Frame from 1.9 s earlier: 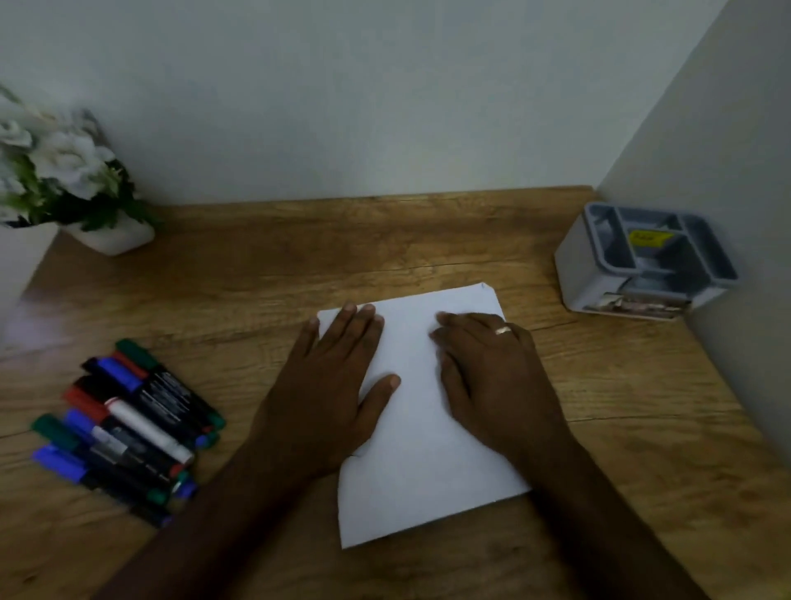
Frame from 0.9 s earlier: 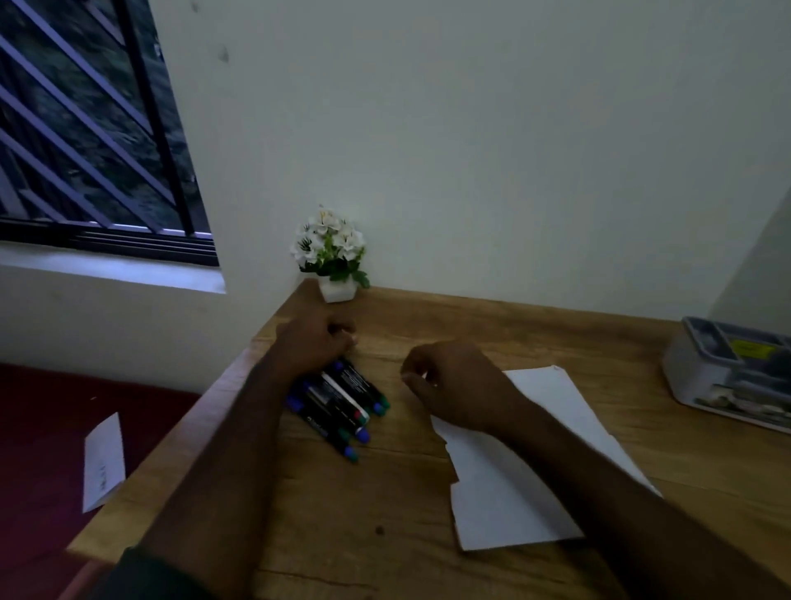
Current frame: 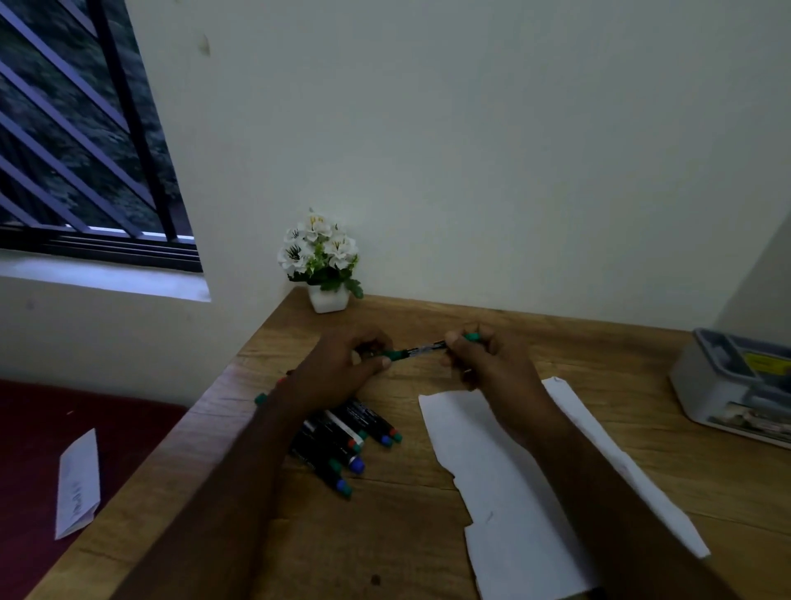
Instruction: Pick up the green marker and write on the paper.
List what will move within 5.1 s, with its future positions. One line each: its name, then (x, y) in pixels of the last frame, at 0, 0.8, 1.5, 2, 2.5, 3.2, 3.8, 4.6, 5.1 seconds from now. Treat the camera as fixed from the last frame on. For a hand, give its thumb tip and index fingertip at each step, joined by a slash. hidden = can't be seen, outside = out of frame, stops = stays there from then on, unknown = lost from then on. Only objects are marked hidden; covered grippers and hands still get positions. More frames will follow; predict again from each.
green marker: (428, 348) (489, 345) (524, 333) (535, 373) (541, 399) (483, 390) stops
green marker cap: (393, 355) (417, 365) (440, 375) (425, 372) (427, 391) (420, 389) stops
white sheet of paper: (525, 482) (525, 482) (525, 482) (525, 482) (541, 488) (531, 484) stops
left hand: (387, 359)/(394, 352) (445, 370)/(462, 380) (439, 380)/(454, 369) (431, 382)/(434, 366) (436, 403)/(431, 369) (428, 400)/(428, 356) stops
right hand: (446, 337)/(442, 345) (455, 333)/(455, 360) (510, 314)/(518, 335) (496, 376)/(498, 385) (492, 402)/(493, 413) (436, 397)/(445, 409) stops

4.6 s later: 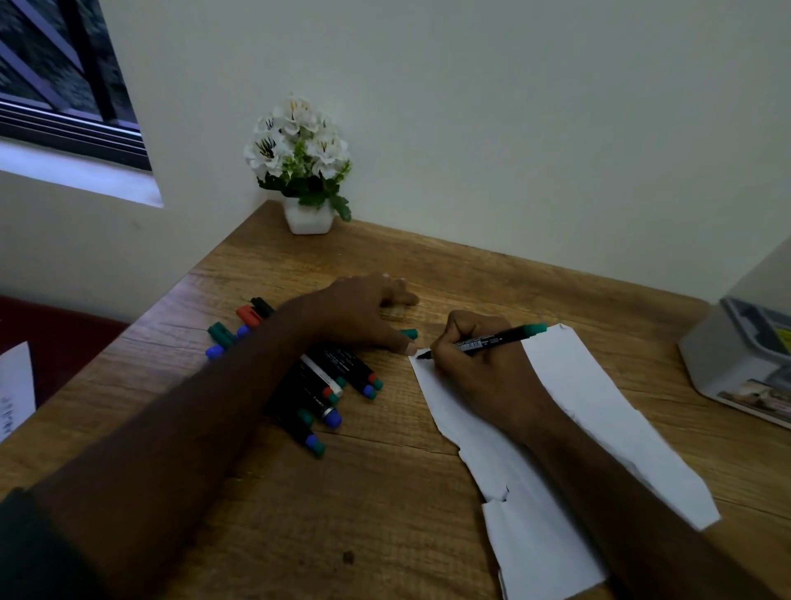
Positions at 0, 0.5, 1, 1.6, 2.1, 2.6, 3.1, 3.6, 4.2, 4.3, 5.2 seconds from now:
green marker: (483, 343) (485, 343) (485, 342) (491, 341) (491, 339) (493, 339) (496, 337) (496, 335) (499, 334) (498, 334) (531, 321)
left hand: (415, 349)/(421, 294) (415, 349)/(421, 295) (415, 349)/(421, 294) (416, 349)/(422, 295) (415, 349)/(421, 295) (415, 349)/(422, 295) (416, 349)/(421, 295) (415, 348)/(421, 295) (415, 349)/(421, 295) (415, 348)/(421, 294) (422, 335)/(426, 316)
right hand: (430, 338)/(446, 359) (432, 342)/(446, 362) (433, 341)/(452, 361) (437, 340)/(459, 359) (440, 340)/(460, 358) (441, 340)/(462, 357) (447, 339)/(467, 357) (446, 336)/(465, 353) (448, 333)/(466, 352) (446, 334)/(467, 352) (483, 308)/(485, 327)

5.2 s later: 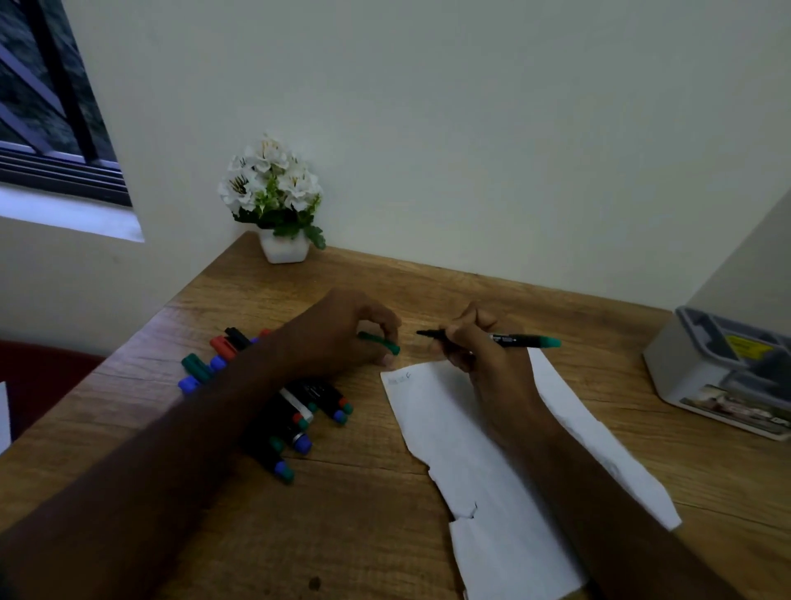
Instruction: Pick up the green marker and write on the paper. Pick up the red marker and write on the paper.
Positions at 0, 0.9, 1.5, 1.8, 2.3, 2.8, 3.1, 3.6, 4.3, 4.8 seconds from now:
green marker: (491, 339) (488, 338) (486, 333) (483, 313) (610, 264) outside outside hidden hidden hidden
red marker: (331, 393) (331, 393) (331, 393) (331, 393) (331, 393) (331, 393) (331, 393) (331, 393) (331, 393) (299, 368)
green marker cap: (381, 341) (423, 336) (428, 336) (435, 320) hidden hidden hidden hidden hidden hidden
red marker cap: hidden (273, 339) (273, 339) (273, 339) (273, 339) (273, 339) (273, 339) (273, 339) (273, 339) (297, 334)
left hand: (392, 357)/(396, 338) (418, 333)/(433, 331) (428, 331)/(440, 334) (430, 328)/(436, 322) (547, 322)/(524, 324) (749, 376)/(721, 366) (763, 381)/(740, 373) (706, 355)/(682, 353) (301, 311)/(288, 322) (296, 332)/(299, 315)
right hand: (446, 328)/(448, 347) (438, 331)/(448, 342) (436, 329)/(453, 345) (437, 328)/(441, 324) (611, 296)/(606, 273) outside outside outside (329, 364)/(341, 364) (332, 346)/(345, 353)

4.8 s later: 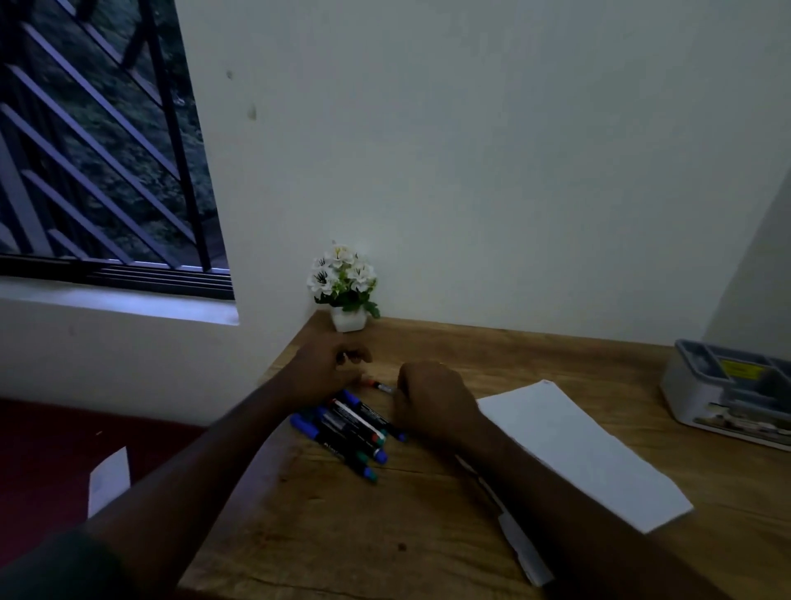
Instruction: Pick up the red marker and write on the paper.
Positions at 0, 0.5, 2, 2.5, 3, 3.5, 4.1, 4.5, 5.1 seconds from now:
red marker: (383, 387) (520, 365) (541, 402) (511, 394) stops
red marker cap: (366, 381) hidden (449, 399) stops
left hand: (368, 377)/(369, 364) (477, 364)/(489, 368) (457, 409)/(463, 393) (450, 411)/(458, 392) stops
right hand: (394, 386)/(404, 392) (492, 357)/(498, 371) (503, 401)/(503, 410) (472, 398)/(477, 409) (470, 397)/(478, 412) (469, 399)/(483, 411) stops

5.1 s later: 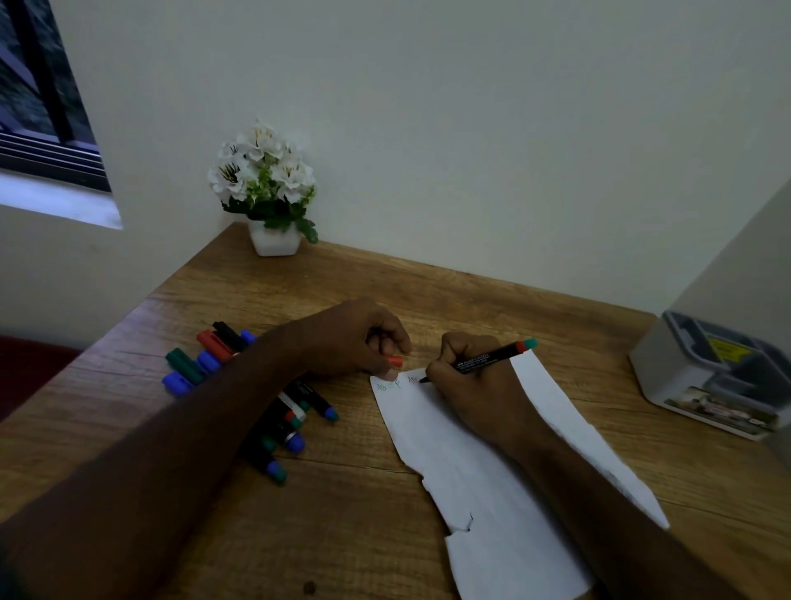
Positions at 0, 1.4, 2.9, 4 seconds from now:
red marker: (480, 361) (484, 357) (505, 346) (505, 341)
red marker cap: (393, 360) (393, 360) (398, 359) (446, 330)
left hand: (397, 377)/(412, 351) (397, 376)/(411, 352) (399, 368)/(404, 356) (446, 344)/(448, 333)
right hand: (431, 363)/(446, 380) (437, 360)/(455, 376) (452, 333)/(455, 347) (449, 332)/(457, 340)

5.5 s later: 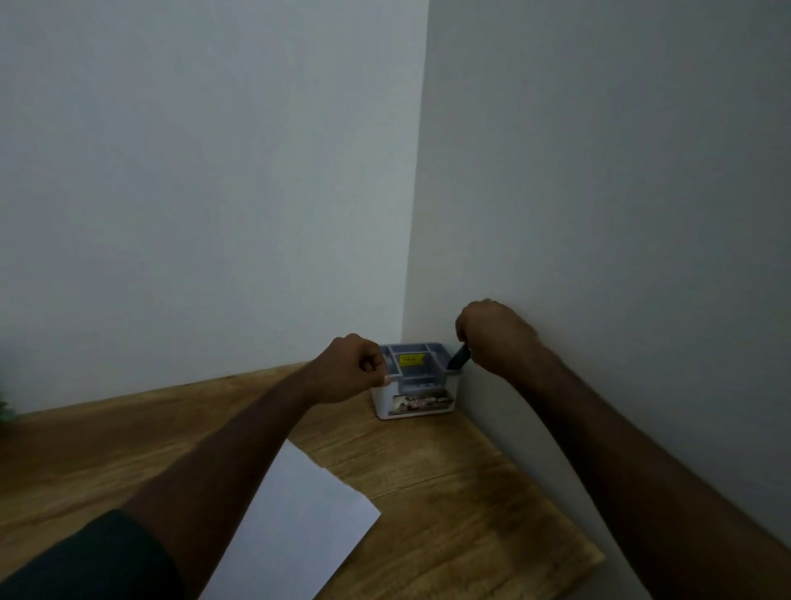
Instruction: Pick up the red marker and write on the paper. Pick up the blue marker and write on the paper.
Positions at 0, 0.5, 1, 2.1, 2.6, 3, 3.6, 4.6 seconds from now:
blue marker: outside outside outside (48, 492) (219, 429) (220, 437) (247, 434) (247, 448)
blue marker cap: hidden hidden hidden outside (145, 447) (140, 460) (132, 478) (141, 502)
left hand: (388, 377)/(382, 377) (383, 379)/(375, 380) (226, 407)/(218, 411) outside/(19, 495) (185, 432)/(198, 454) (173, 444)/(203, 439) (155, 500)/(167, 464) (157, 505)/(164, 470)
right hand: (476, 347)/(468, 335) (450, 324)/(440, 324) (258, 390)/(251, 396) (41, 490)/(45, 493) (196, 406)/(196, 436) (194, 418)/(180, 442) (203, 440)/(185, 449) (191, 474)/(205, 479)

